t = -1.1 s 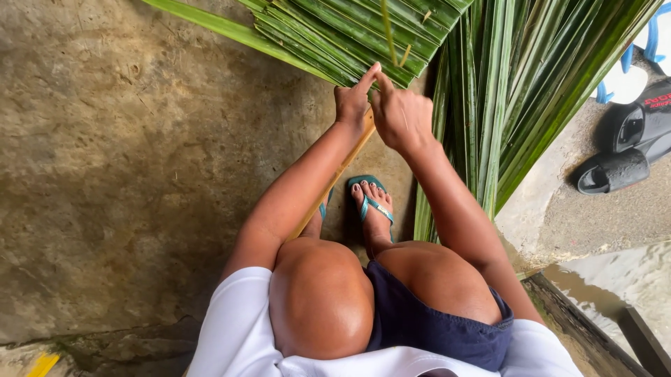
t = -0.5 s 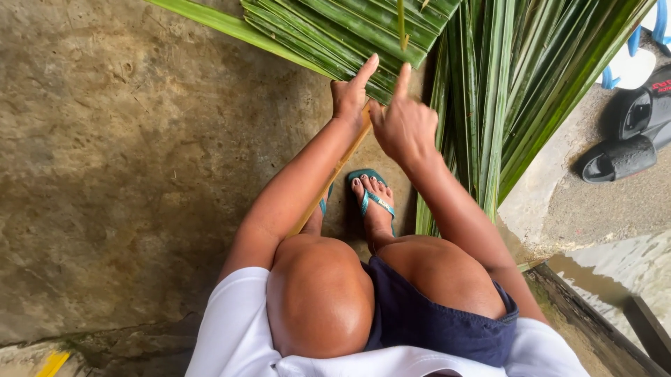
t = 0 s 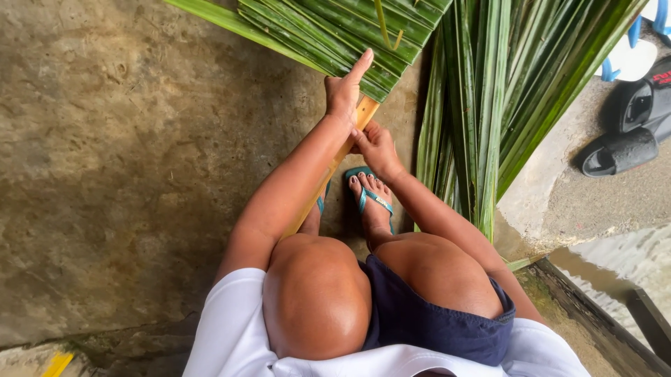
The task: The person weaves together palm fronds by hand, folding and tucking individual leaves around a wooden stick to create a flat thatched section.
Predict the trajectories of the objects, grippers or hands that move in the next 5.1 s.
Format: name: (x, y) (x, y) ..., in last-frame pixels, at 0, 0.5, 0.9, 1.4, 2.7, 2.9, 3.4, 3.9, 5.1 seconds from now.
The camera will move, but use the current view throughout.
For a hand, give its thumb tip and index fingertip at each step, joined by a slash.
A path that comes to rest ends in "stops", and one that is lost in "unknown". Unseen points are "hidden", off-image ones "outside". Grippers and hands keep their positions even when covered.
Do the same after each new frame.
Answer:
woven palm leaf panel on a wooden stick: (351, 40) (351, 41) (355, 39) (354, 37) (349, 37) (353, 34) (360, 27) (358, 32) (361, 36)
left hand: (373, 52)/(357, 73) (373, 55)/(358, 84) (376, 54)/(360, 83) (373, 53)/(372, 55) (371, 52)/(368, 58) (375, 49)/(376, 61) (386, 44)/(359, 76) (386, 61)/(361, 85) (389, 62)/(387, 62)
right hand: (351, 128)/(349, 129) (372, 108)/(362, 122) (381, 99)/(370, 120) (398, 96)/(397, 87) (369, 110)/(366, 122) (384, 99)/(374, 114) (390, 92)/(381, 114) (409, 70)/(405, 74) (438, 54)/(431, 47)

